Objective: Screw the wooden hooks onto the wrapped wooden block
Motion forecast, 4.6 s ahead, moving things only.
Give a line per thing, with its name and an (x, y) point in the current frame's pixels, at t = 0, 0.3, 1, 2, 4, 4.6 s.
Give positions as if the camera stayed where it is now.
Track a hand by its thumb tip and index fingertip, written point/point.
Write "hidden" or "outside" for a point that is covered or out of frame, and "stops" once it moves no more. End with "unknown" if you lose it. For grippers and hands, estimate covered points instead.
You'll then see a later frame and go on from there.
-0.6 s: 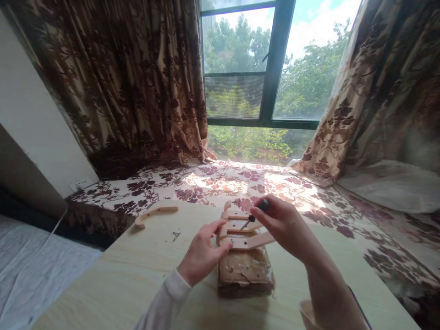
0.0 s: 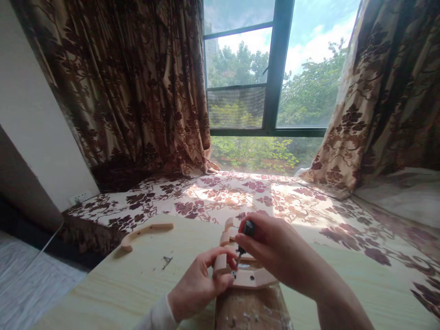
left hand: (235, 279)/(238, 263) (233, 277)/(235, 257) (234, 277)/(238, 259) (226, 276)/(236, 241) (233, 275)/(240, 258) (235, 273)/(238, 261)

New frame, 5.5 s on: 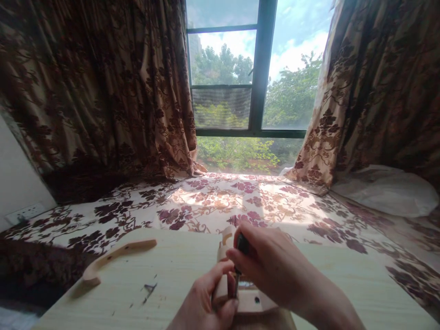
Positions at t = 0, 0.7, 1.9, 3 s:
left hand: (239, 303)/(242, 272) (241, 311)/(246, 282) (240, 309)/(242, 291) (237, 309)/(242, 277)
right hand: (236, 251)/(243, 256) (234, 262)/(240, 264) (236, 268)/(242, 271) (233, 257)/(240, 259)

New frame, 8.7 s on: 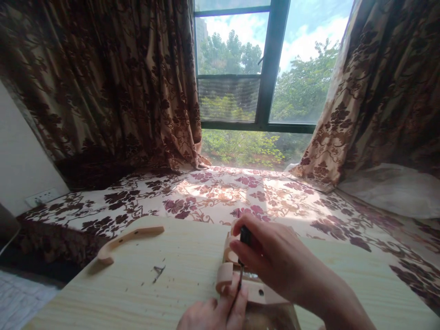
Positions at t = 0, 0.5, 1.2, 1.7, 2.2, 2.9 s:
right hand: (237, 245)/(242, 247) (239, 240)/(246, 246) (244, 251)/(249, 253) (242, 255)/(248, 258) (251, 263)/(254, 264) (252, 268)/(243, 257)

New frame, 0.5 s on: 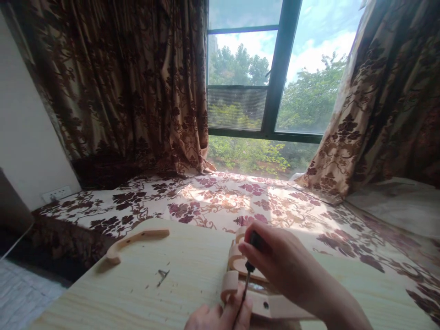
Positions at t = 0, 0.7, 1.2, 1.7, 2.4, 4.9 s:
black-handled screwdriver: (252, 258) (253, 260) (253, 268) (256, 266) (257, 265) (251, 264)
right hand: (246, 248)/(253, 255) (251, 259)/(256, 262) (249, 263)/(255, 267) (259, 272)/(261, 273) (259, 276)/(250, 265) (258, 266)/(254, 271)

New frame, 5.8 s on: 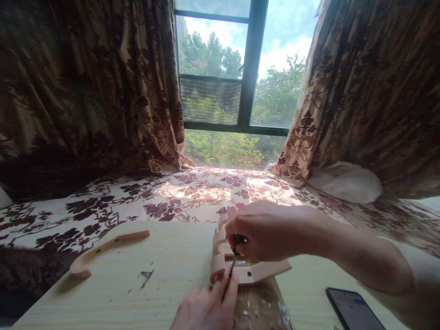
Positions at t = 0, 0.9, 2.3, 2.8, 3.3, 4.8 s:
black-handled screwdriver: (238, 245) (234, 242) (236, 257) (240, 248) (238, 248) (235, 248)
right hand: (246, 245)/(242, 250) (236, 244)/(235, 243) (241, 259)/(247, 261) (242, 253)/(244, 251) (240, 254)/(233, 248) (244, 251)/(240, 260)

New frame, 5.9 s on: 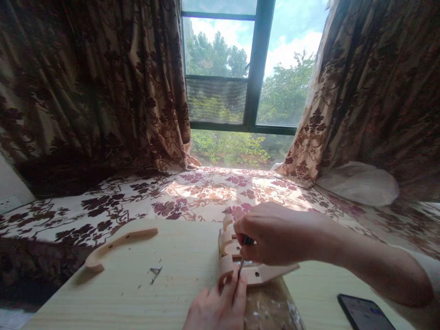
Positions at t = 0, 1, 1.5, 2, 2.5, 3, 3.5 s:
right hand: (248, 247)/(252, 248) (238, 245)/(245, 245) (247, 246)/(255, 251) (249, 245)/(252, 245) (246, 247)/(249, 252) (242, 244)/(247, 245) (240, 237)/(244, 240)

